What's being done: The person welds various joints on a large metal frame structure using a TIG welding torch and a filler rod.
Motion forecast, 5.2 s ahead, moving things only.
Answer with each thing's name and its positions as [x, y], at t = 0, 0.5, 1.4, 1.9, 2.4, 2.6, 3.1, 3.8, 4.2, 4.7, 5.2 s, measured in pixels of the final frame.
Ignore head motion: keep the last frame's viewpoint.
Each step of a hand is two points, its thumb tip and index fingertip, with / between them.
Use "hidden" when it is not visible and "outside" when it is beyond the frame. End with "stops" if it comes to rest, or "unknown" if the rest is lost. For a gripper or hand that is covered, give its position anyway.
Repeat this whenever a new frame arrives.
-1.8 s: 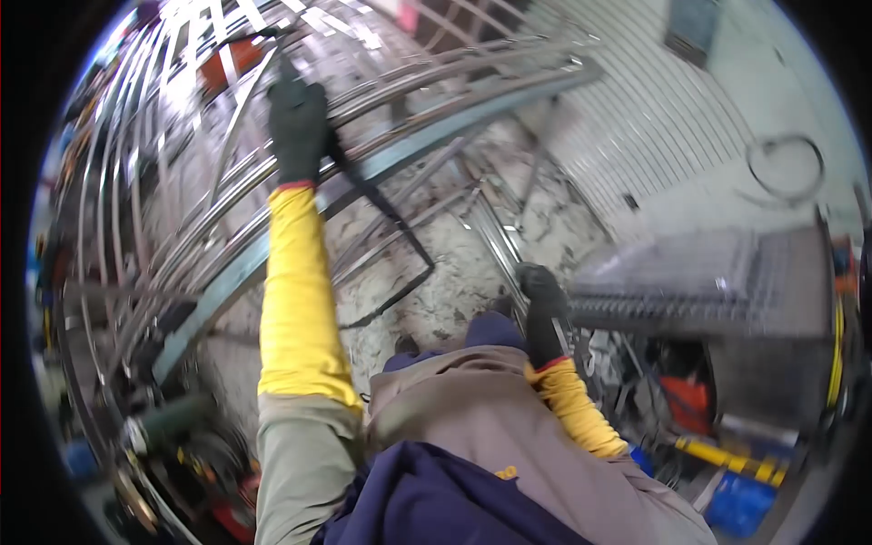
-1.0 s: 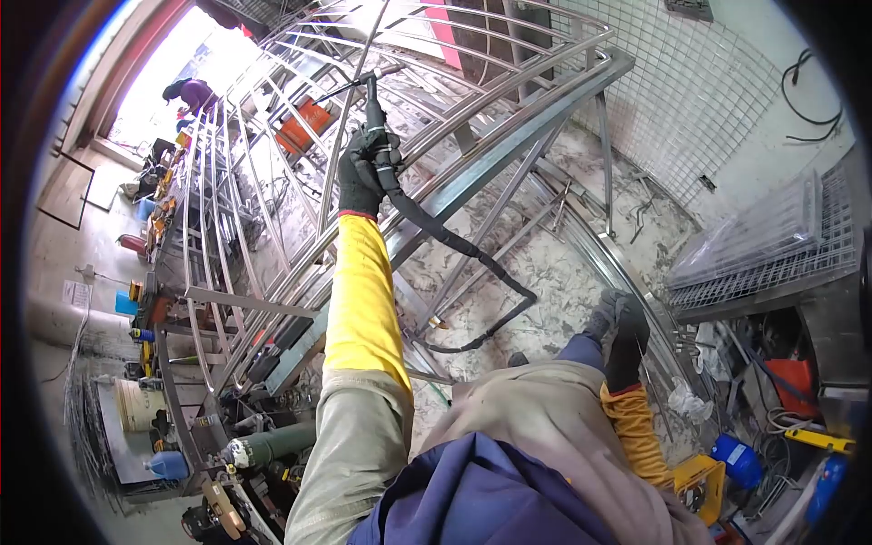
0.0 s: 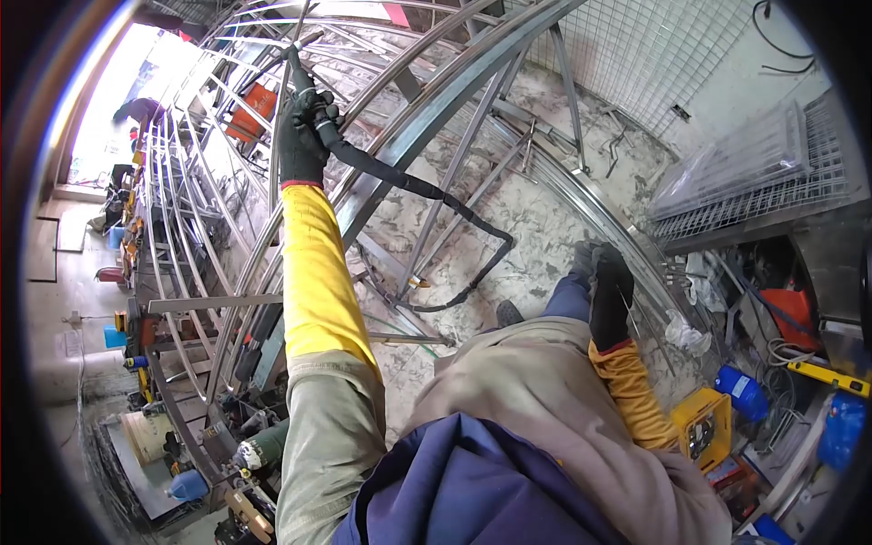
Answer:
TIG welding torch with black hose: [302, 82] [300, 83] [301, 83] [295, 81] [298, 80] [287, 90] [293, 88] [291, 113] [273, 123] [261, 137] [248, 195]
thin metal filler rod: [614, 287] [610, 291] hidden hidden hidden hidden hidden hidden [718, 153] [682, 20] outside
left hand: [308, 94]/[313, 88] [310, 93]/[313, 91] [329, 96]/[332, 91] [316, 88]/[314, 93] [319, 84]/[318, 90] [305, 89]/[303, 91] [313, 87]/[316, 94] [297, 113]/[303, 119] [279, 125]/[292, 129] [265, 142]/[278, 146] [248, 193]/[252, 197]
right hand: [598, 263]/[590, 252] [599, 269]/[588, 260] [589, 285]/[603, 256] [486, 299]/[479, 270] [550, 287]/[548, 261] [520, 238]/[518, 213] [565, 215]/[558, 197] [653, 182]/[639, 175] [694, 130]/[683, 128] [650, 2]/[643, 1] outside

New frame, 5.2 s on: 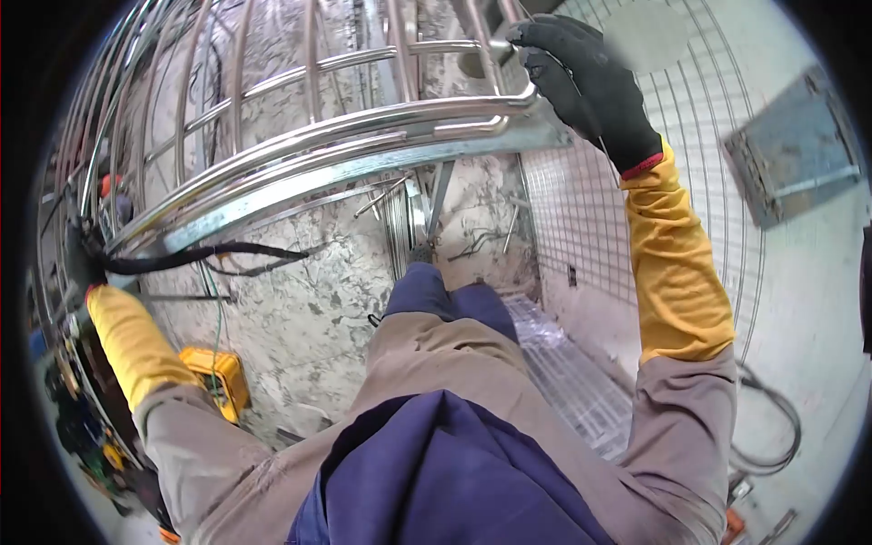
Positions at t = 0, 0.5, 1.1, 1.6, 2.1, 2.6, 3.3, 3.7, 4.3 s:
TIG welding torch with black hose: [74, 221] [201, 313] [419, 241] [426, 225] [439, 227] [454, 213] [449, 176] [448, 182] [439, 179]
left hand: [72, 226]/[78, 215] [215, 330]/[202, 314] [436, 260]/[428, 258] [446, 242]/[433, 242] [452, 244]/[447, 234] [469, 221]/[462, 209] [469, 187]/[465, 172] [470, 189]/[468, 178] [460, 192]/[443, 174]
right hand: [531, 54]/[516, 33] outside outside outside outside outside outside outside outside

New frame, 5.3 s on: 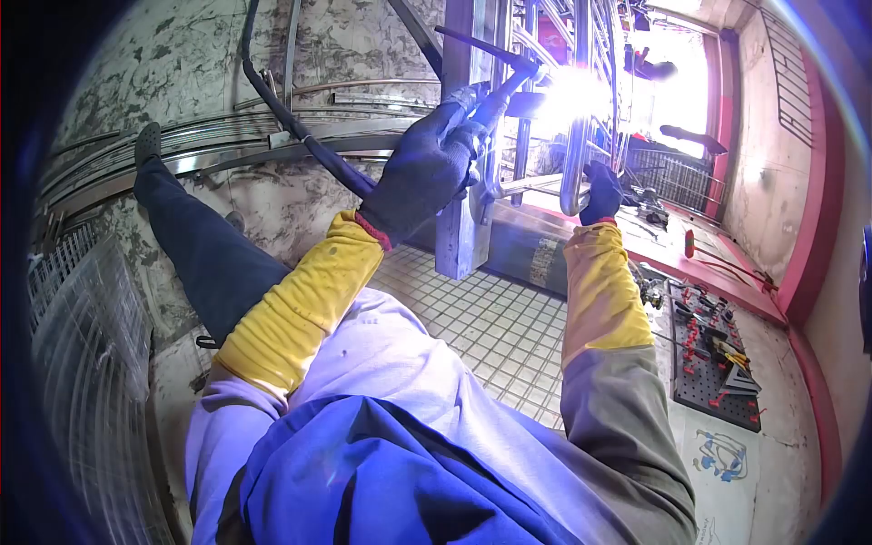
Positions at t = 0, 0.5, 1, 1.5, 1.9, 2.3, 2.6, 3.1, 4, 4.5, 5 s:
left hand: [475, 130]/[479, 109] [470, 129]/[475, 109] [475, 126]/[487, 125] [473, 128]/[478, 116] [476, 132]/[484, 102] [471, 135]/[475, 117] [470, 133]/[474, 117] [472, 131]/[473, 118] [470, 134]/[468, 129] [476, 132]/[481, 108] [470, 137]/[469, 123]

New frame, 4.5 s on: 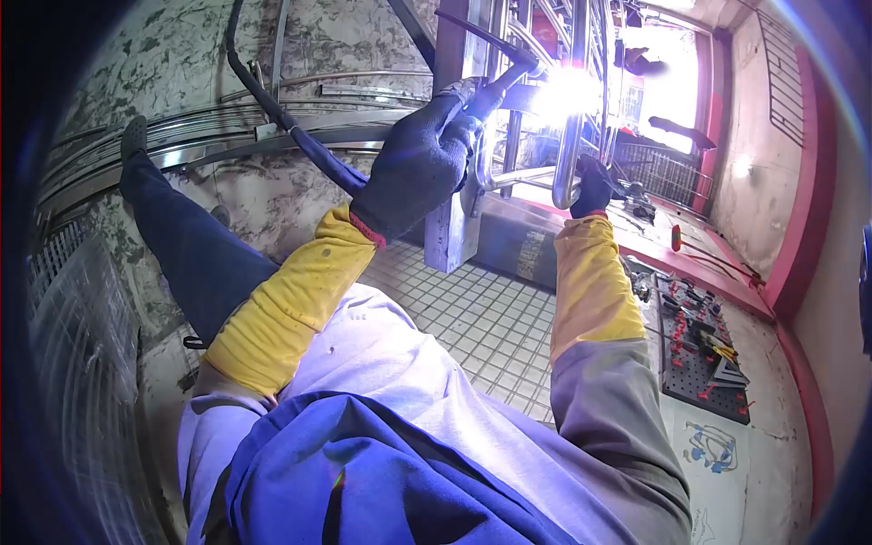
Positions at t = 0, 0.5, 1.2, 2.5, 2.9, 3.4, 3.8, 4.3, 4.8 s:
left hand: [469, 123]/[474, 100] [463, 129]/[462, 115] [466, 130]/[467, 112] [472, 133]/[477, 109] [465, 138]/[462, 114] [466, 135]/[462, 117] [467, 136]/[467, 109] [464, 141]/[462, 121] [465, 139]/[465, 114]

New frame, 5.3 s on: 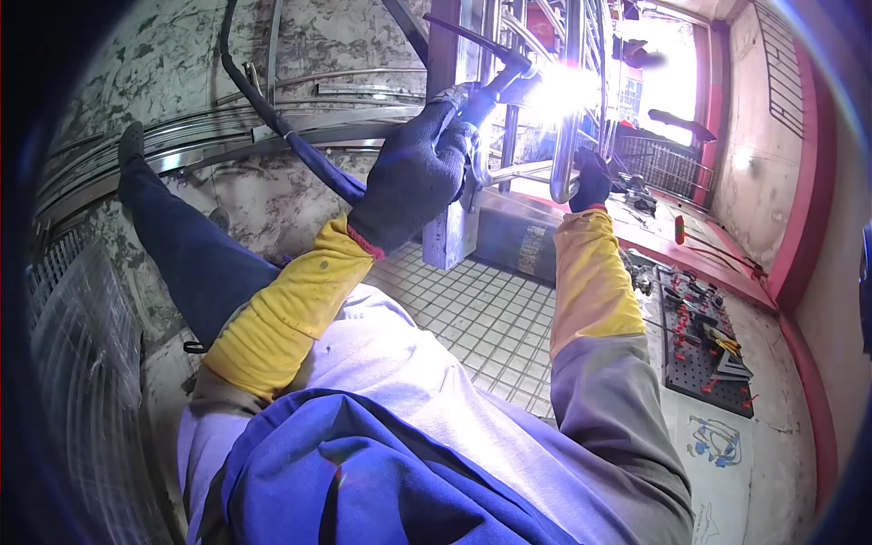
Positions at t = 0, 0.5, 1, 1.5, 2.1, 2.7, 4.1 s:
left hand: [458, 128]/[462, 124] [458, 135]/[457, 127] [453, 135]/[456, 124] [464, 131]/[467, 105] [459, 142]/[455, 111] [461, 134]/[464, 123] [467, 141]/[467, 122]

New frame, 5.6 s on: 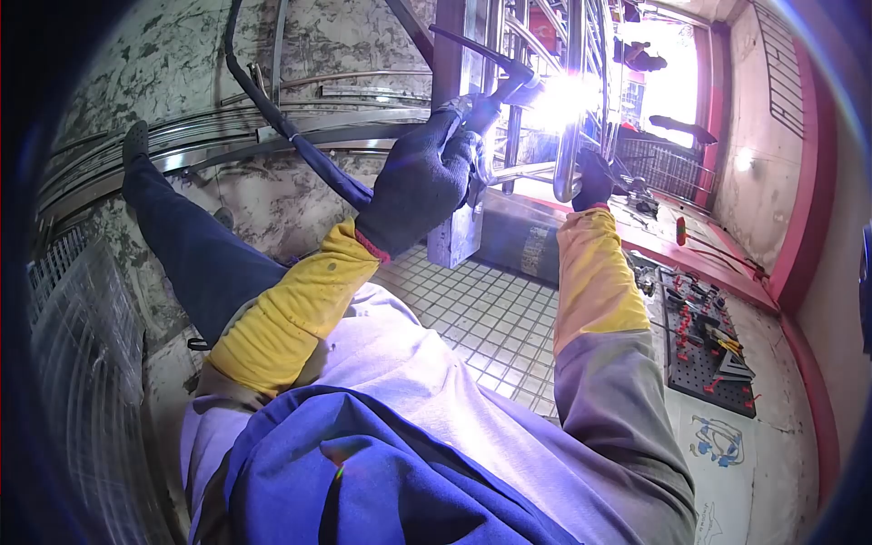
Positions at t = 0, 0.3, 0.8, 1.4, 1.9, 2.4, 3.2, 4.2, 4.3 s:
TIG welding torch with black hose: [485, 112] [486, 112] [485, 114] [486, 115] [486, 116] [485, 117] [486, 117] [376, 90] [286, 90]
left hand: [466, 136]/[469, 124] [461, 141]/[460, 123] [469, 139]/[469, 140] [472, 143]/[477, 115] [463, 147]/[461, 129] [469, 146]/[470, 138] [462, 151]/[461, 126] [374, 109]/[378, 110] [300, 95]/[298, 105]

